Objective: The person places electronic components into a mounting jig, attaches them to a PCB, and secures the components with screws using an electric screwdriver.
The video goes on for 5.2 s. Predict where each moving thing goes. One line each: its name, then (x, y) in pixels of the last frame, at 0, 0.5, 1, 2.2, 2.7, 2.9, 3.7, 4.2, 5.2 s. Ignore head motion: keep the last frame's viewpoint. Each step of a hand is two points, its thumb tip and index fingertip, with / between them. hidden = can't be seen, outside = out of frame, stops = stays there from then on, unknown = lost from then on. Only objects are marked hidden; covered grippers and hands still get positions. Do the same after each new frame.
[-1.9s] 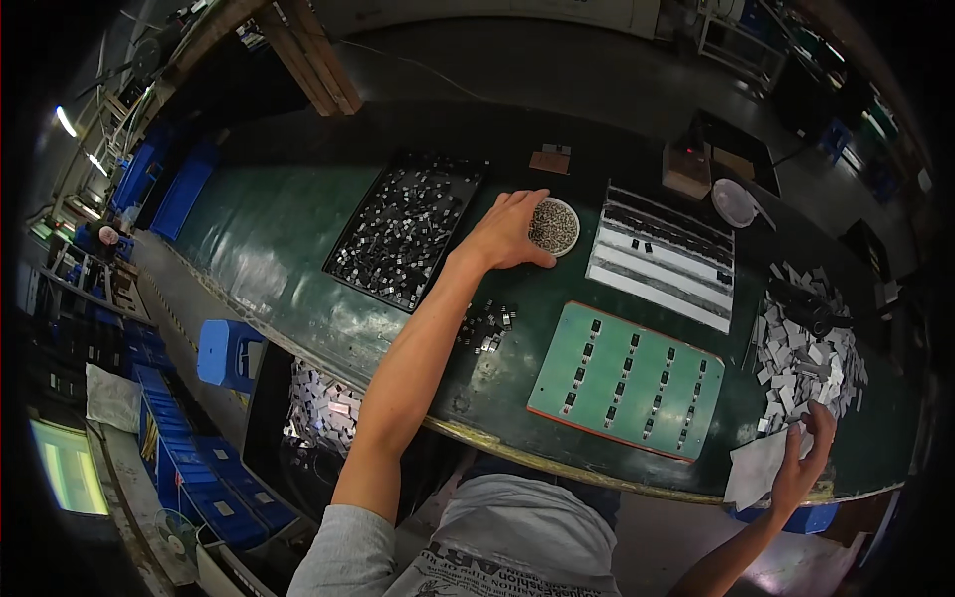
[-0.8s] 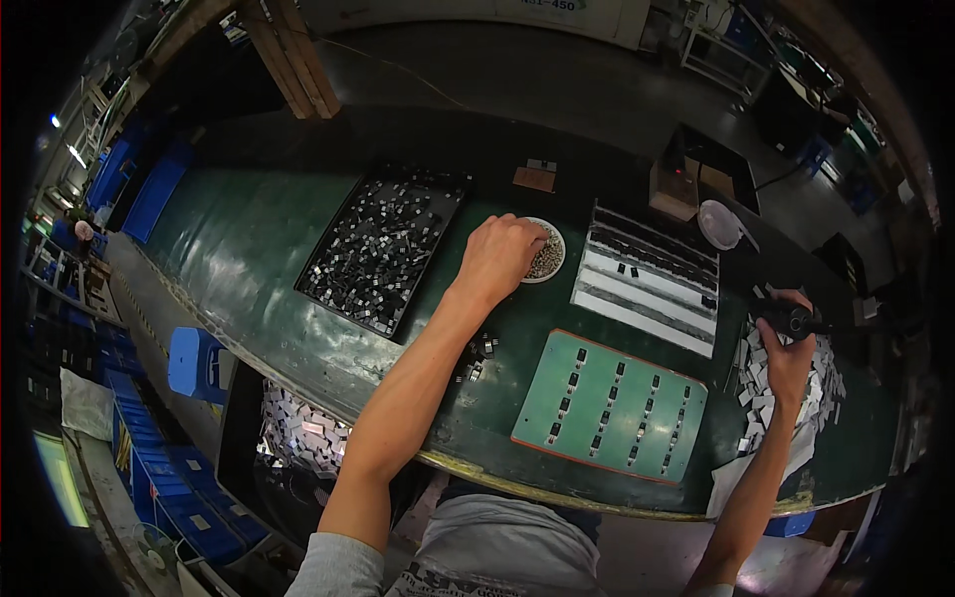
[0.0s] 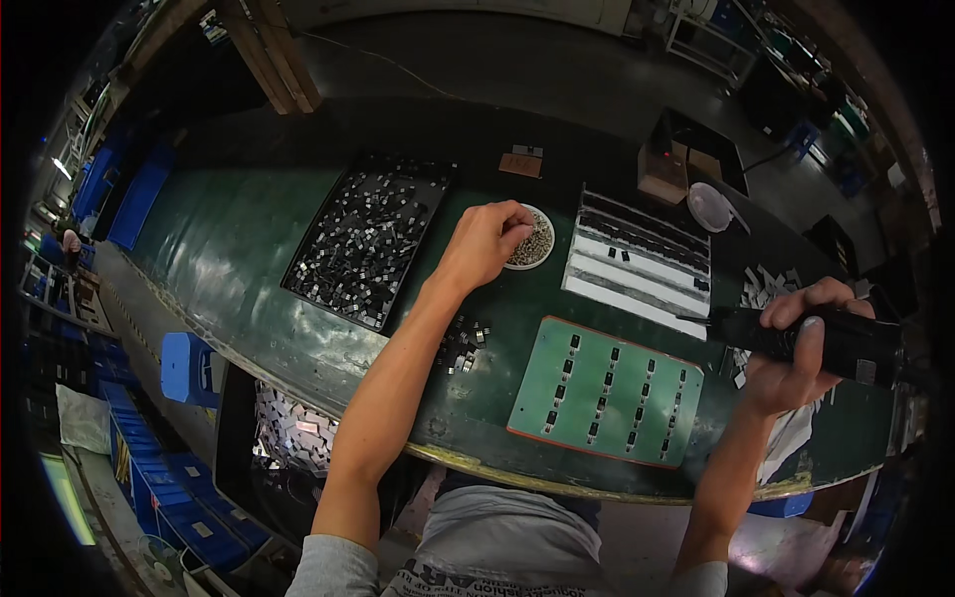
black electric screwdriver: (806, 340) (753, 327) (752, 330) (699, 291) (672, 269) (671, 273) (723, 319) (700, 322) (725, 334)
left hand: (526, 227)/(526, 219) (592, 327)/(596, 321) (593, 327)/(600, 323) (581, 314)/(583, 311) (579, 322)/(583, 313) (579, 322)/(582, 312) (581, 333)/(584, 322) (581, 325)/(584, 317) (584, 338)/(595, 323)
right hand: (813, 333)/(850, 288) (769, 308)/(814, 258) (775, 317)/(822, 260) (667, 271)/(715, 219) (624, 253)/(663, 207) (620, 260)/(657, 214) (738, 298)/(785, 235) (678, 304)/(732, 232) (731, 323)/(792, 251)

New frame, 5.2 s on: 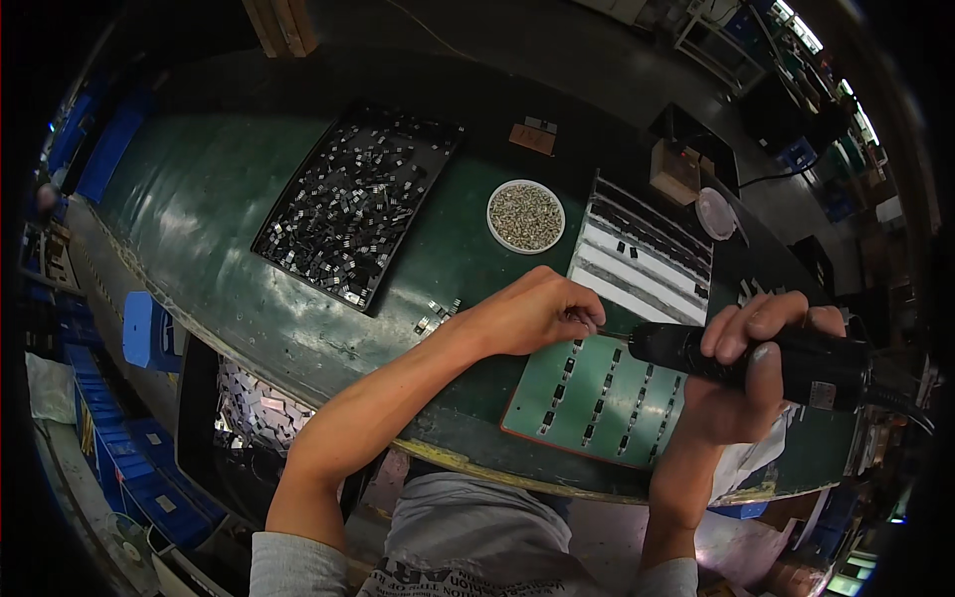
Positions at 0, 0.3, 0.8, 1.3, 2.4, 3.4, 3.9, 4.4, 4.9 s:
black electric screwdriver: (749, 360) (740, 347) (740, 345) (699, 365) (761, 361) (747, 360) (687, 404) (673, 442) (766, 373)
left hand: (585, 334)/(597, 319) (583, 336)/(600, 314) (582, 334)/(607, 309) (586, 322)/(595, 308) (593, 349)/(614, 321) (588, 327)/(608, 299) (582, 317)/(603, 305) (594, 351)/(606, 329) (593, 357)/(607, 336)
right hand: (766, 356)/(828, 296) (753, 337)/(813, 285) (749, 330)/(807, 277) (666, 358)/(725, 284) (785, 356)/(837, 296) (767, 351)/(815, 286) (635, 411)/(709, 338) (586, 469)/(671, 404) (799, 371)/(844, 311)

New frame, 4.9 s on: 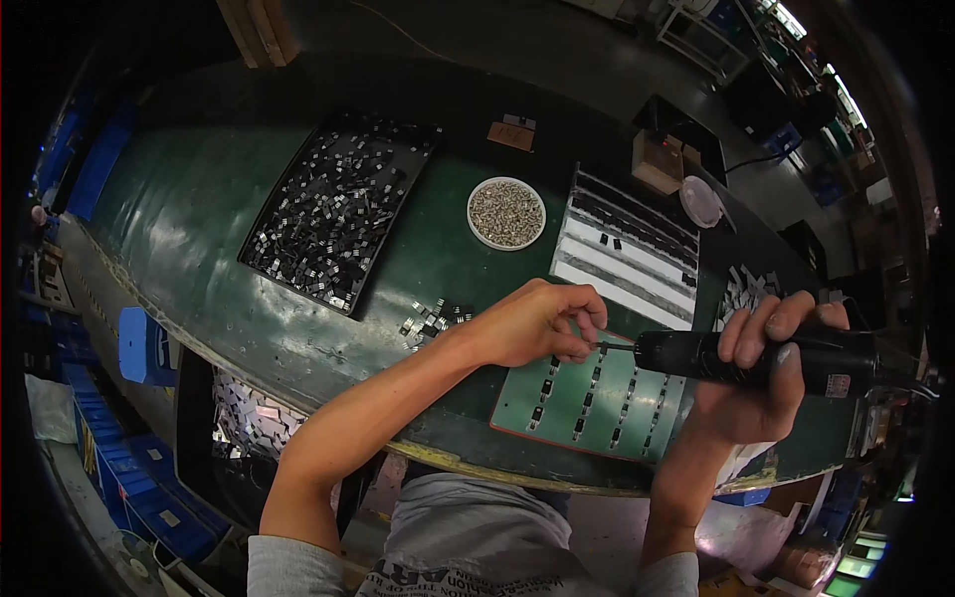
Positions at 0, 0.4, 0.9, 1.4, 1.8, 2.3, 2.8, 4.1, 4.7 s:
black electric screwdriver: (757, 360) (752, 353) (741, 313) (728, 310) (760, 349) (749, 361) (743, 362) (738, 360) (723, 364)
left hand: (581, 351)/(595, 329) (578, 348)/(598, 327) (554, 317)/(592, 308) (565, 316)/(603, 300) (565, 329)/(607, 305) (572, 341)/(634, 284) (565, 341)/(633, 279) (560, 343)/(628, 311) (495, 239)/(505, 205)
right hand: (790, 356)/(835, 293) (781, 348)/(822, 287) (734, 288)/(771, 246) (695, 294)/(735, 258) (768, 337)/(814, 290) (761, 362)/(822, 303) (751, 363)/(814, 305) (729, 348)/(781, 296) (672, 351)/(737, 311)

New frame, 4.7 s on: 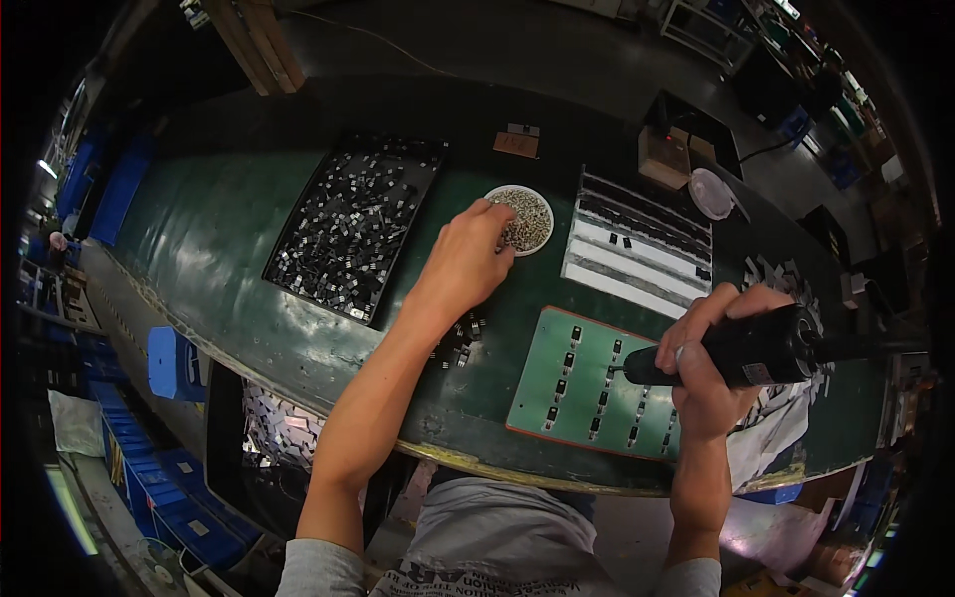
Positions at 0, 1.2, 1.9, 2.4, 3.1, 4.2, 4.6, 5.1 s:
black electric screwdriver: (725, 354) (754, 357) (766, 363) (779, 371) (768, 366) (772, 380) (735, 395) (728, 389)
left hand: (503, 246)/(510, 212) (515, 208)/(520, 200) (543, 237)/(550, 228) (601, 336)/(618, 323) (600, 347)/(626, 332) (608, 350)/(624, 334) (606, 347)/(613, 337) (602, 350)/(612, 343)
right hand: (672, 343)/(737, 298) (742, 346)/(797, 286) (769, 353)/(823, 301) (812, 377)/(857, 320) (804, 370)/(842, 310) (809, 389)/(849, 328) (733, 393)/(780, 330) (699, 388)/(765, 328)

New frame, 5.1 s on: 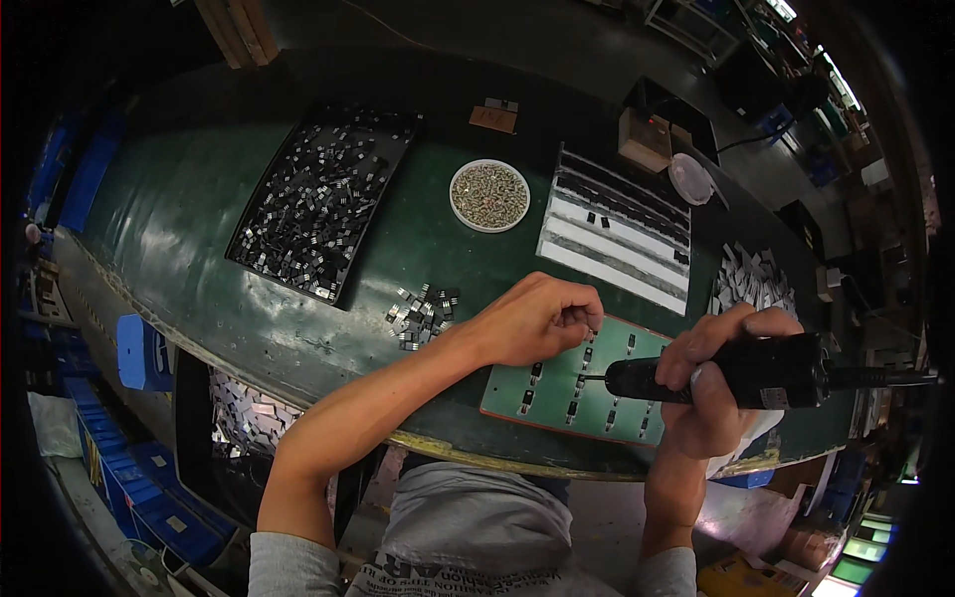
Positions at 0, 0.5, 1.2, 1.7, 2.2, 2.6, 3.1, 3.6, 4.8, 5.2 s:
black electric screwdriver: (719, 375) (707, 394) (753, 396) (741, 414) (709, 426) (697, 439) (753, 412) (750, 397) (754, 321) (760, 384)
left hand: (580, 331)/(591, 324) (582, 341)/(594, 332) (587, 357)/(595, 346) (584, 348)/(587, 335) (587, 355)/(592, 343) (582, 350)/(592, 339) (587, 359)/(597, 348) (586, 356)/(602, 346) (596, 346)/(607, 330) (595, 355)/(608, 334)
right hand: (689, 373)/(756, 314) (647, 401)/(724, 349) (780, 411)/(833, 355) (754, 418)/(810, 361) (687, 426)/(755, 377) (628, 455)/(713, 403) (775, 431)/(833, 378) (768, 412)/(827, 358) (747, 299)/(779, 270) (780, 391)/(830, 339)

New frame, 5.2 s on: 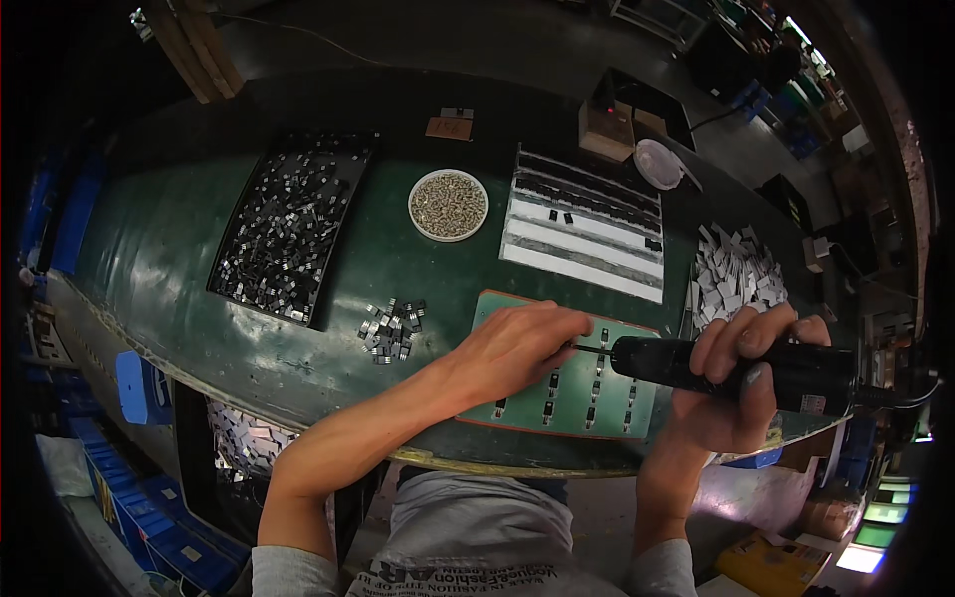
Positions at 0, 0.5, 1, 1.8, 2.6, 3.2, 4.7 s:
black electric screwdriver: (736, 370) (735, 365) (728, 344) (739, 390) (736, 386) (726, 377) (737, 416)
left hand: (569, 353)/(579, 331) (567, 353)/(589, 327) (572, 357)/(590, 337) (569, 372)/(594, 340) (573, 377)/(601, 341) (560, 345)/(578, 319) (450, 200)/(451, 198)
right hand: (758, 377)/(811, 315) (740, 361)/(798, 304) (715, 329)/(762, 292) (766, 401)/(811, 338) (740, 380)/(788, 328) (718, 368)/(764, 327) (726, 429)/(783, 374)

